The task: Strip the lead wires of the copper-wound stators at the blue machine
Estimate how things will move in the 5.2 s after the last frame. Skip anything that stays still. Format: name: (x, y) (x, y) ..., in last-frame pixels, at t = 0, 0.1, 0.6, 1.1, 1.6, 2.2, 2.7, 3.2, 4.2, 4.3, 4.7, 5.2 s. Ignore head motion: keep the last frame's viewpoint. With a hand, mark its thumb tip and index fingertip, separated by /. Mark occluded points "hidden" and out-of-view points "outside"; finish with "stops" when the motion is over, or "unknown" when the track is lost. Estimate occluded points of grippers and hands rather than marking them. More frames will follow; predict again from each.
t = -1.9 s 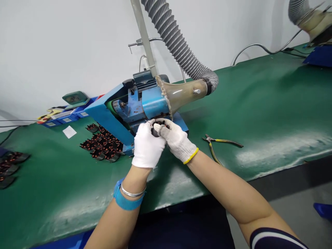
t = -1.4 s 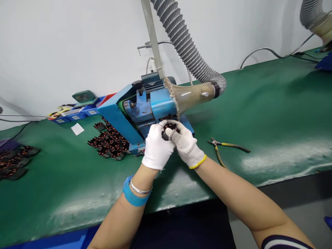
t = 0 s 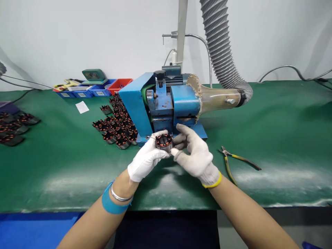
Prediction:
black copper-wound stator: (164, 143) (165, 142) (161, 145) (163, 146) (164, 147) (175, 137) (180, 128) (180, 140) hidden hidden hidden hidden
black copper-wound stator: (98, 125) (98, 125) (98, 125) (98, 125) (98, 125) (98, 125) (98, 125) (98, 125) (98, 125) (99, 129) (75, 138) (173, 145)
right hand: (175, 146)/(178, 125) (173, 152)/(173, 127) (177, 150)/(169, 138) (188, 131)/(189, 128) (190, 126)/(188, 129) (183, 134)/(179, 128) (188, 126)/(183, 120) (188, 134)/(183, 129) (165, 154)/(165, 151) (166, 151)/(166, 150) (165, 153)/(164, 152) (166, 152)/(171, 133)

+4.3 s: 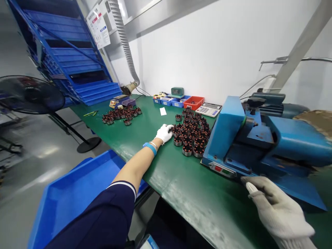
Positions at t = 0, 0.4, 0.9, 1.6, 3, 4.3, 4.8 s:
black copper-wound stator: (173, 130) (162, 131) (266, 184) (297, 170) (252, 172) (284, 174) (292, 173)
left hand: (172, 132)/(171, 127) (167, 133)/(163, 132) (250, 190)/(255, 167) (289, 181)/(282, 156) (254, 180)/(251, 159) (276, 179)/(269, 158) (281, 180)/(275, 160)
right hand: (247, 184)/(243, 182) (246, 186)/(241, 183) (250, 186)/(260, 168) (304, 168)/(302, 164) (317, 178)/(315, 176) (283, 171)/(283, 159) (287, 170)/(286, 160)

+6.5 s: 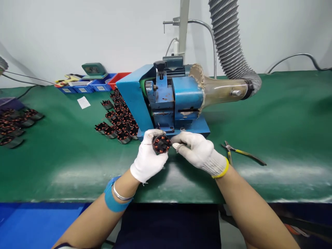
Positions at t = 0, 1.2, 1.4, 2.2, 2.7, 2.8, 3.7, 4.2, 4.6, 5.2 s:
black copper-wound stator: (161, 145) (167, 144) (171, 143) (182, 122) (184, 121) (184, 122) (87, 166) hidden hidden hidden
black copper-wound stator: (101, 128) (101, 128) (101, 128) (101, 128) (101, 128) (101, 128) (101, 128) (94, 132) (74, 145) (177, 147)
left hand: (165, 149)/(162, 133) (177, 149)/(167, 132) (182, 147)/(170, 132) (191, 122)/(180, 116) (192, 122)/(182, 115) (192, 121)/(182, 115) (100, 166)/(79, 163) (104, 136)/(95, 122) (101, 141)/(91, 135) (178, 155)/(172, 135)
right hand: (177, 146)/(171, 140) (181, 129)/(180, 130) (197, 118)/(195, 120) (191, 120)/(183, 115) (193, 120)/(185, 115) (193, 119)/(185, 115) (176, 145)/(170, 145) (169, 148)/(166, 146) (168, 148)/(165, 147) (182, 129)/(178, 136)

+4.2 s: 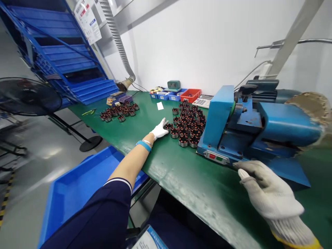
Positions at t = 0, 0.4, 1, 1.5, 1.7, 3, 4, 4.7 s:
black copper-wound stator: (168, 127) (162, 132) (268, 175) (280, 157) (286, 153) (260, 161) (301, 161) (256, 162)
left hand: (168, 133)/(165, 121) (168, 136)/(163, 129) (248, 185)/(244, 159) (274, 168)/(251, 143) (277, 164)/(256, 143) (261, 173)/(244, 150) (267, 164)/(273, 144) (251, 174)/(247, 151)
right hand: (239, 171)/(234, 167) (238, 170)/(232, 167) (266, 159)/(256, 164) (253, 162)/(259, 148) (267, 155)/(269, 146) (316, 155)/(291, 167) (271, 156)/(276, 145) (263, 170)/(254, 160)

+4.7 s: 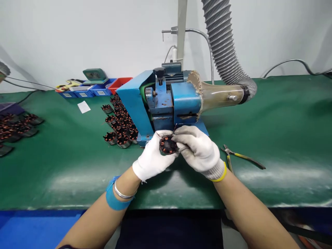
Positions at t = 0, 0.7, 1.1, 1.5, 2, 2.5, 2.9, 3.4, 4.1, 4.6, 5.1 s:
black copper-wound stator: (168, 145) (167, 141) (179, 131) (188, 130) (164, 142) (166, 145) (166, 147) (168, 143) (184, 131) (186, 129) (144, 172)
left hand: (177, 150)/(170, 132) (179, 143)/(165, 128) (183, 137)/(176, 121) (191, 138)/(183, 119) (175, 150)/(165, 130) (174, 156)/(169, 135) (170, 152)/(167, 136) (175, 149)/(167, 129) (183, 138)/(182, 118) (186, 139)/(184, 120) (153, 176)/(145, 160)
right hand: (179, 145)/(172, 140) (199, 120)/(196, 125) (173, 135)/(177, 121) (182, 133)/(185, 120) (172, 151)/(168, 134) (188, 131)/(185, 129) (192, 126)/(190, 132) (197, 123)/(194, 125) (189, 130)/(184, 120) (191, 130)/(186, 120) (173, 155)/(168, 145)

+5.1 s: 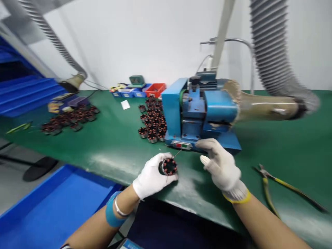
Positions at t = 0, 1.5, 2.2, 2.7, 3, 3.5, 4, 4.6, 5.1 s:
black copper-wound stator: (143, 133) (187, 147) (206, 131) (199, 125) (192, 137) (191, 142) (189, 142) (193, 143) (205, 135)
left hand: (175, 173)/(170, 156) (202, 156)/(194, 139) (220, 142)/(205, 125) unknown
right hand: (201, 157)/(197, 147) (201, 149)/(195, 147) (210, 138)/(214, 124) (208, 138)/(215, 124) (202, 156)/(205, 134) (199, 151)/(198, 132) (197, 149)/(194, 139) (213, 137)/(213, 132) (208, 134)/(207, 125)

